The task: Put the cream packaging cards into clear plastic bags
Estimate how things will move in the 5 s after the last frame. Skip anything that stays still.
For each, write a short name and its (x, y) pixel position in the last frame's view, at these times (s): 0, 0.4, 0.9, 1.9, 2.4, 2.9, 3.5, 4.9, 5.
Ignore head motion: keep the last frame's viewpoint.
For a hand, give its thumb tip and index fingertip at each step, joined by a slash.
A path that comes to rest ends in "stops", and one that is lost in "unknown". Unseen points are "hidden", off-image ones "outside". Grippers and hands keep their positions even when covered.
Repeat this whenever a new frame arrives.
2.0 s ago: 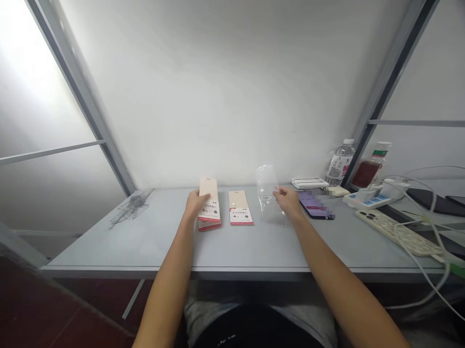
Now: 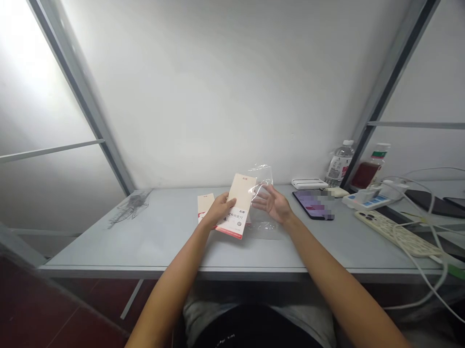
cream packaging card with red edge: (238, 206) (236, 202) (233, 199) (241, 200) (245, 200) (248, 204) (249, 202) (240, 209) (240, 209)
clear plastic bag: (262, 197) (258, 201) (253, 204) (248, 203) (248, 201) (249, 204) (250, 202) (238, 207) (238, 207)
left hand: (237, 199)/(239, 197) (235, 197)/(233, 187) (231, 194)/(227, 185) (234, 196)/(232, 185) (238, 196)/(234, 187) (241, 204)/(237, 204) (241, 197)/(244, 206) (223, 200)/(214, 194) (220, 204)/(205, 197)
right hand: (269, 184)/(258, 182) (266, 187)/(252, 187) (257, 191)/(246, 194) (244, 202)/(238, 205) (246, 201)/(242, 204) (247, 202)/(241, 204) (248, 201)/(243, 205) (260, 202)/(263, 203) (267, 202)/(277, 200)

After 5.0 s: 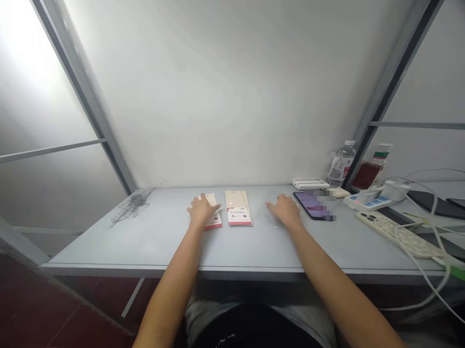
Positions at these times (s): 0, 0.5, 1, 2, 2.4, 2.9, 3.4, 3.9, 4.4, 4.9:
cream packaging card with red edge: (211, 212) (211, 213) (211, 214) (239, 209) (235, 208) (233, 209) (231, 204) (231, 205) (231, 203) (228, 200)
clear plastic bag: (271, 214) (271, 214) (268, 202) (257, 198) (256, 197) (259, 196) (256, 203) (256, 204) (251, 206) (244, 201)
left hand: (220, 204)/(205, 196) (220, 214)/(203, 203) (209, 196)/(196, 196) (236, 200)/(234, 189) (229, 196)/(228, 189) (232, 195)/(233, 189) (228, 192)/(228, 184) (228, 193)/(229, 184) (226, 192)/(227, 184) (222, 189)/(220, 183)
right hand: (267, 202)/(277, 200) (266, 209)/(277, 201) (264, 195)/(264, 193) (259, 196)/(256, 184) (262, 190)/(254, 183) (264, 188)/(255, 184) (259, 192)/(246, 195) (260, 192)/(246, 195) (253, 196)/(240, 202) (246, 202)/(237, 210)

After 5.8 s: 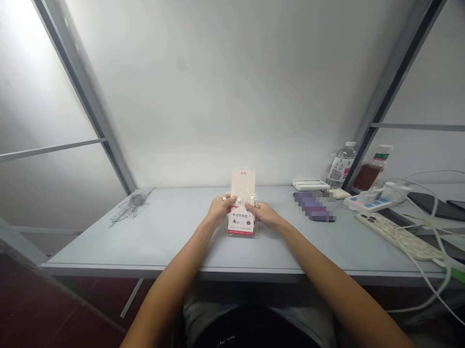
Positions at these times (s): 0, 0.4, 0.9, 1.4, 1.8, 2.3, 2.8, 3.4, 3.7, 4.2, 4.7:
left hand: (238, 197)/(239, 196) (238, 196)/(239, 204) (241, 198)/(242, 204) (230, 187)/(240, 195) (243, 201)/(239, 209) (236, 196)/(235, 205) (227, 198)/(224, 197) (233, 198)/(231, 208) (235, 211)/(227, 216) (235, 196)/(232, 205) (241, 209)/(242, 201)
right hand: (245, 204)/(243, 214) (245, 204)/(239, 209) (249, 200)/(241, 205) (248, 201)/(245, 202) (247, 205)/(243, 206) (245, 208)/(242, 208) (253, 199)/(252, 200) (248, 206)/(252, 217) (248, 207)/(252, 218) (247, 203)/(250, 212) (246, 208)/(244, 209)

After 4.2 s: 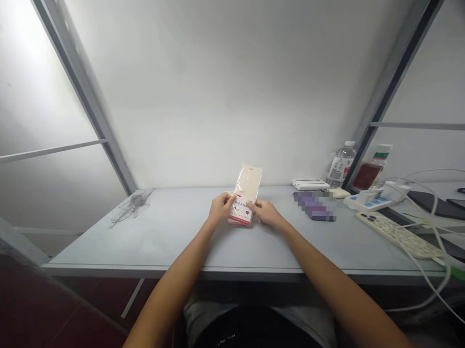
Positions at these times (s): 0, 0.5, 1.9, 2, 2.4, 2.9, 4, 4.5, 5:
cream packaging card with red edge: (245, 195) (248, 204) (249, 211) (247, 210) (245, 203) (246, 197) stops
clear plastic bag: (245, 195) (248, 204) (249, 211) (247, 210) (245, 203) (246, 196) stops
left hand: (235, 196)/(232, 205) (241, 209)/(242, 201) (240, 212)/(239, 219) (238, 211)/(238, 217) (236, 203)/(236, 197) (233, 196)/(231, 193) (237, 194)/(239, 199) (239, 198)/(240, 201) (238, 197)/(243, 199)
right hand: (247, 203)/(250, 212) (246, 208)/(244, 209) (252, 218)/(246, 219) (251, 216)/(248, 218) (247, 212)/(244, 211) (250, 199)/(246, 201) (252, 197)/(249, 195) stops

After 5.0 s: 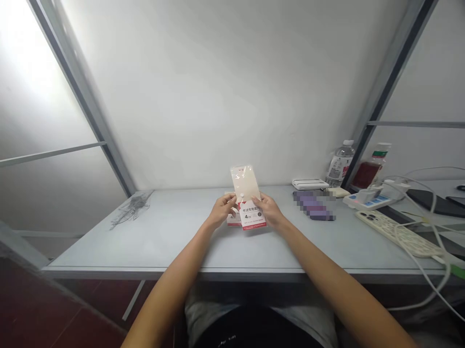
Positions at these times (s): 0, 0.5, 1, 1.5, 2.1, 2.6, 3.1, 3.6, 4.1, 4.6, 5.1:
cream packaging card with red edge: (234, 215) (234, 215) (234, 215) (234, 215) (234, 215) (234, 215) (234, 215) (236, 204) (245, 206) stops
cream packaging card with red edge: (248, 197) (244, 199) (240, 200) (240, 201) (241, 207) (220, 203) (205, 212) stops
clear plastic bag: (248, 197) (244, 199) (241, 200) (241, 201) (247, 209) (269, 212) stops
left hand: (238, 198)/(242, 200) (240, 199)/(237, 206) (235, 197)/(233, 206) (235, 197)/(229, 206) (238, 199)/(233, 207) (216, 193)/(215, 203) (233, 207)/(223, 202) (226, 208)/(227, 214) (239, 208)/(240, 212) (238, 214)/(238, 215) (238, 209)/(238, 213)
right hand: (252, 197)/(249, 195) (249, 200)/(245, 203) (250, 199)/(249, 207) (250, 197)/(250, 208) (254, 194)/(257, 205) (273, 193)/(270, 200) (259, 207)/(262, 205) (262, 192)/(260, 196) (248, 207)/(250, 212) stops

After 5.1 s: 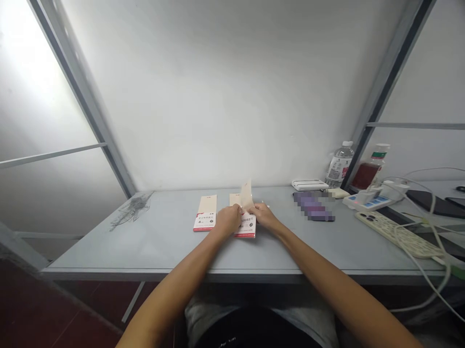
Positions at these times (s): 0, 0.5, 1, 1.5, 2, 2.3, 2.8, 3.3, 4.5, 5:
cream packaging card with red edge: (246, 209) (245, 209) (245, 210) (243, 210) (243, 206) (245, 204) (242, 204) (246, 200) stops
clear plastic bag: (246, 209) (245, 209) (245, 210) (243, 210) (243, 206) (245, 204) (242, 204) (246, 200) stops
left hand: (239, 210)/(239, 214) (237, 211)/(240, 209) (235, 212)/(241, 214) (236, 211)/(239, 211) (236, 203)/(239, 209) (239, 204)/(241, 208) (236, 203)/(239, 203) (229, 195)/(227, 187) (236, 196)/(238, 198) (236, 195)/(237, 198)
right hand: (249, 211)/(251, 216) (247, 211)/(249, 217) (245, 212)/(248, 218) (241, 211)/(245, 217) (244, 207)/(243, 213) (245, 207)/(245, 214) (242, 209)/(238, 211) (248, 200)/(246, 198) (251, 201)/(247, 194) (251, 201)/(248, 194)

